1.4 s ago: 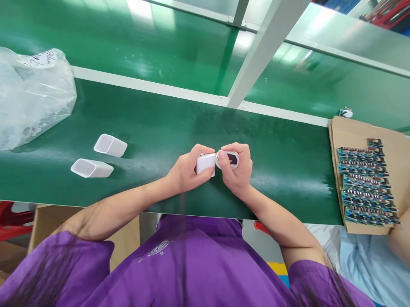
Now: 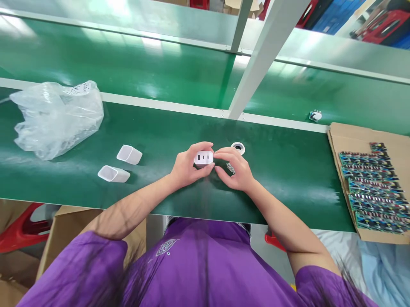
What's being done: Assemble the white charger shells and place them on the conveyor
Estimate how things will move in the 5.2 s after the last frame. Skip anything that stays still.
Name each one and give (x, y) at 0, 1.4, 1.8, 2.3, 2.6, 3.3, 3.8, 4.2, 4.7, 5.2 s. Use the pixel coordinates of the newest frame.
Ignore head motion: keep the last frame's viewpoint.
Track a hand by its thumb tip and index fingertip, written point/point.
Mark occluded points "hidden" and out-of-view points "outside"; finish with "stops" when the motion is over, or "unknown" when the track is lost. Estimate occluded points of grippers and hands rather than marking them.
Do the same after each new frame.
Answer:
white charger shell: (204, 158) (177, 90) stops
white charger shell: (129, 154) (129, 154) (190, 125) (208, 148) (208, 149) (213, 155) (216, 161) (214, 161) (214, 163) (208, 166)
left hand: (213, 163)/(211, 147) (197, 136)/(203, 138) (192, 132)/(197, 124) (207, 139)/(209, 140) (207, 138)/(209, 141) (216, 157)/(216, 147) (220, 168)/(217, 156) (221, 169)/(215, 156) (213, 161)/(218, 150) (216, 161)/(212, 158)
right hand: (217, 166)/(213, 157) (131, 160)/(113, 155) (189, 128)/(193, 118) (244, 171)/(239, 172) (239, 172)/(237, 175) (225, 155)/(223, 157) (225, 156)/(221, 158) (225, 159)/(220, 159) (222, 158)/(217, 154) (215, 163)/(212, 159)

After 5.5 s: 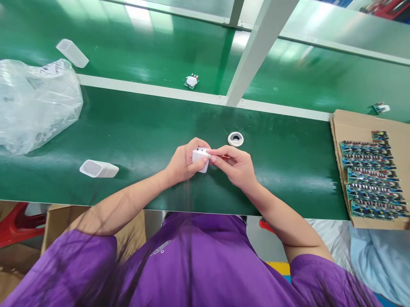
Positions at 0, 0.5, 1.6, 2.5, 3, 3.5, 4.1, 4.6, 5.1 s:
white charger shell: (201, 159) (201, 155) (202, 86) (142, 59) stops
white charger shell: (99, 170) (99, 170) (99, 170) (138, 125) (204, 140) (204, 142) (207, 145) stops
left hand: (209, 156)/(207, 151) (207, 153)/(208, 144) (191, 118)/(194, 124) unknown
right hand: (210, 159)/(206, 154) (215, 152)/(206, 146) (202, 94)/(205, 74) (143, 136)/(136, 118) (235, 156)/(231, 151) (235, 160)/(232, 163) (231, 150)/(227, 153) (223, 147)/(213, 147) (222, 148)/(213, 146)

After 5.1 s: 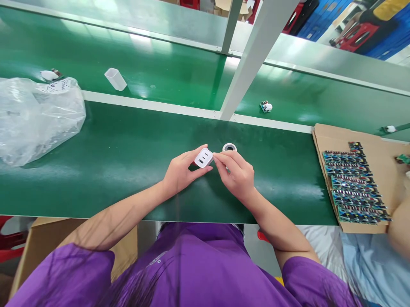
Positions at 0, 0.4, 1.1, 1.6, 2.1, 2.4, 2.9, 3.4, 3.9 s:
white charger shell: (204, 159) (198, 156) (196, 167) (196, 168) (198, 162) (203, 160) (201, 158) (204, 160) (208, 156)
left hand: (211, 166)/(207, 147) (202, 159)/(203, 145) (203, 164)/(202, 160) (201, 168)/(201, 163) (198, 156)/(201, 152) (208, 166)/(206, 153) (209, 165)/(204, 153) (203, 152)/(203, 152) (209, 165)/(206, 149)
right hand: (217, 158)/(209, 157) (211, 161)/(204, 155) (205, 167)/(203, 161) (204, 170)/(203, 166) (200, 174)/(206, 156) (203, 169)/(207, 155) (202, 170)/(206, 153) (199, 170)/(204, 151) (204, 167)/(214, 152)

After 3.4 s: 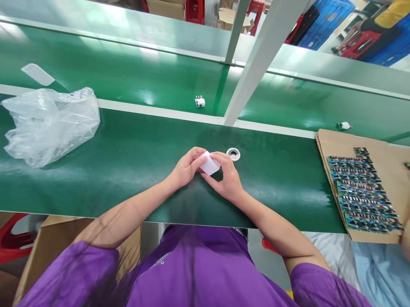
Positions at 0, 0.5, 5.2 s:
left hand: (208, 156)/(207, 156) (214, 169)/(211, 153) unknown
right hand: (204, 173)/(208, 155) (208, 170)/(218, 156) unknown

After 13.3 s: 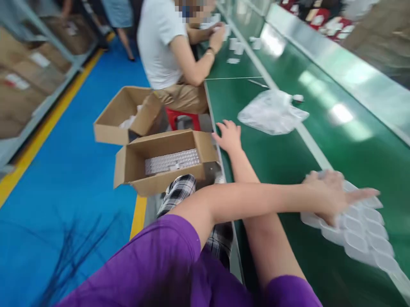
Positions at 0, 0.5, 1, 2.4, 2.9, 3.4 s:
row of white charger shells: hidden hidden hidden (186, 162) (193, 172) (223, 214)
long open cardboard box: (167, 160) (150, 155) (160, 152) (164, 146) stops
left hand: (332, 218)/(364, 191) (149, 174)/(150, 172) (169, 163)/(170, 164) unknown
right hand: (213, 133)/(215, 124) (174, 146)/(174, 140) (183, 159)/(186, 158) (184, 163)/(190, 156) unknown

